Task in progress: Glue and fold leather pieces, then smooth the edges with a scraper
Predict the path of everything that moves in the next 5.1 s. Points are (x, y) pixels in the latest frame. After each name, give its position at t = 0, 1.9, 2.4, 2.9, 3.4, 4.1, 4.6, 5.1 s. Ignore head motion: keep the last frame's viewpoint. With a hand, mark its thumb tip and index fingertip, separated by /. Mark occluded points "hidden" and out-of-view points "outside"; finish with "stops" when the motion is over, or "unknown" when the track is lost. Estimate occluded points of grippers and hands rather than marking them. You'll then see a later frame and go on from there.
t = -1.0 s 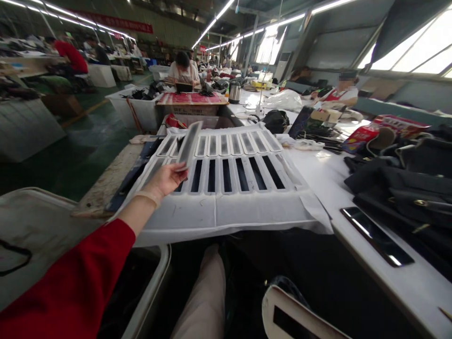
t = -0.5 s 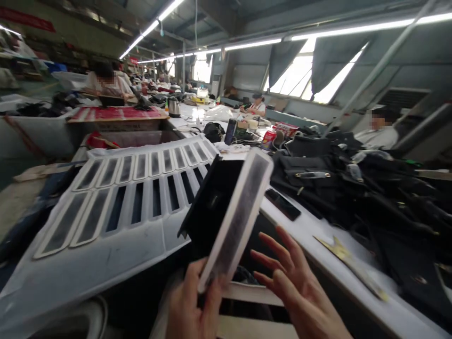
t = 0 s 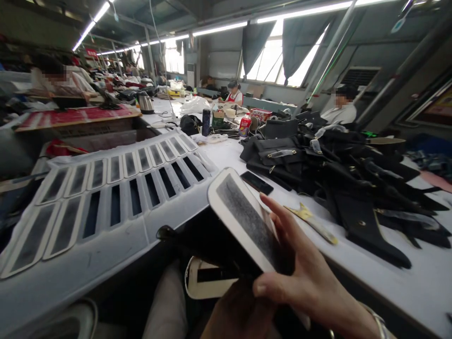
black leather piece with white-edged oblong panel: (247, 226) (236, 272) (236, 274) (241, 270) stops
left hand: (269, 308)/(292, 291) (184, 262)/(204, 258) (185, 260)/(201, 256) stops
right hand: (253, 280)/(263, 200) (241, 293)/(222, 255) (240, 286)/(224, 262) (239, 280)/(220, 263) (212, 276)/(203, 268) (211, 281)/(203, 276) (202, 286)/(188, 288) (195, 287)/(191, 286)

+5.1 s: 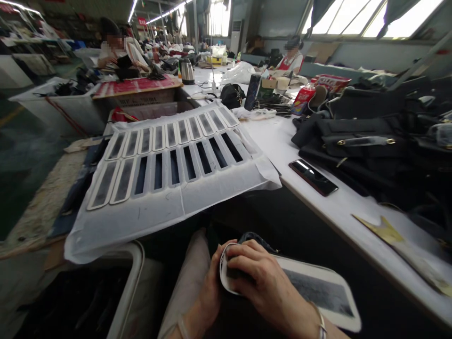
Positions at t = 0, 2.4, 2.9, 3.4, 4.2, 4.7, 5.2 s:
black leather piece with white-edged oblong panel: (290, 284) (283, 276) (293, 279) (294, 278) (286, 282) (296, 292) (288, 282)
left hand: (221, 246)/(236, 245) (331, 320)/(331, 299) (325, 291)/(341, 300) (322, 292)/(357, 308) (353, 319)/(373, 331) (344, 278)/(365, 293) (350, 284)/(367, 302)
right hand: (230, 282)/(227, 280) (320, 265)/(300, 264) (318, 264)/(303, 262) (323, 269)/(307, 267) (330, 281)/(308, 274) (378, 319)/(351, 299) (363, 308)/(351, 299)

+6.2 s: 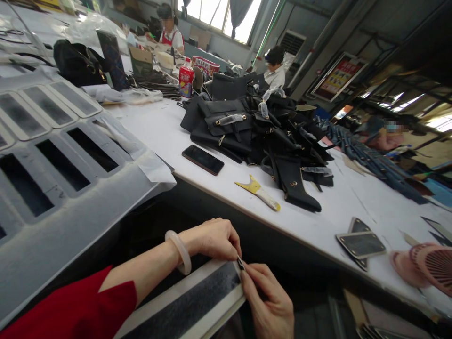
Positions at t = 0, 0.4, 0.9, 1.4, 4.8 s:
black leather piece with white-edged oblong panel: (180, 313) (185, 306) (185, 308) (171, 319) (167, 338)
left hand: (235, 259)/(240, 261) (230, 258)/(238, 259) (229, 260)/(236, 263) (236, 256)/(236, 258) outside/(106, 324)
right hand: (242, 275)/(237, 268) (244, 254)/(239, 262) (233, 261)/(225, 274) (235, 259)/(220, 262) outside

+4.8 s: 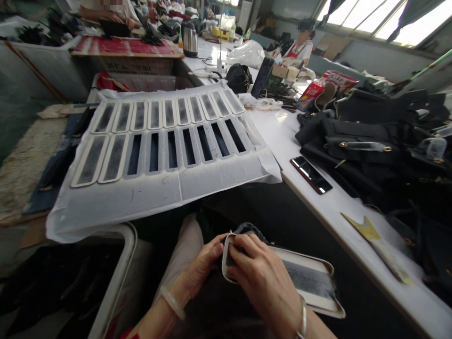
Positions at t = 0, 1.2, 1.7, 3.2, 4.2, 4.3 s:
black leather piece with white-edged oblong panel: (284, 273) (294, 281) (295, 279) (293, 272) (302, 273) (303, 274)
left hand: (224, 245)/(234, 236) (231, 248)/(233, 233) (231, 252)/(233, 235) (308, 261)/(308, 249) (302, 261)/(318, 260) (304, 262)/(318, 260)
right hand: (232, 264)/(225, 258) (241, 268)/(232, 253) (246, 263)/(225, 246) unknown

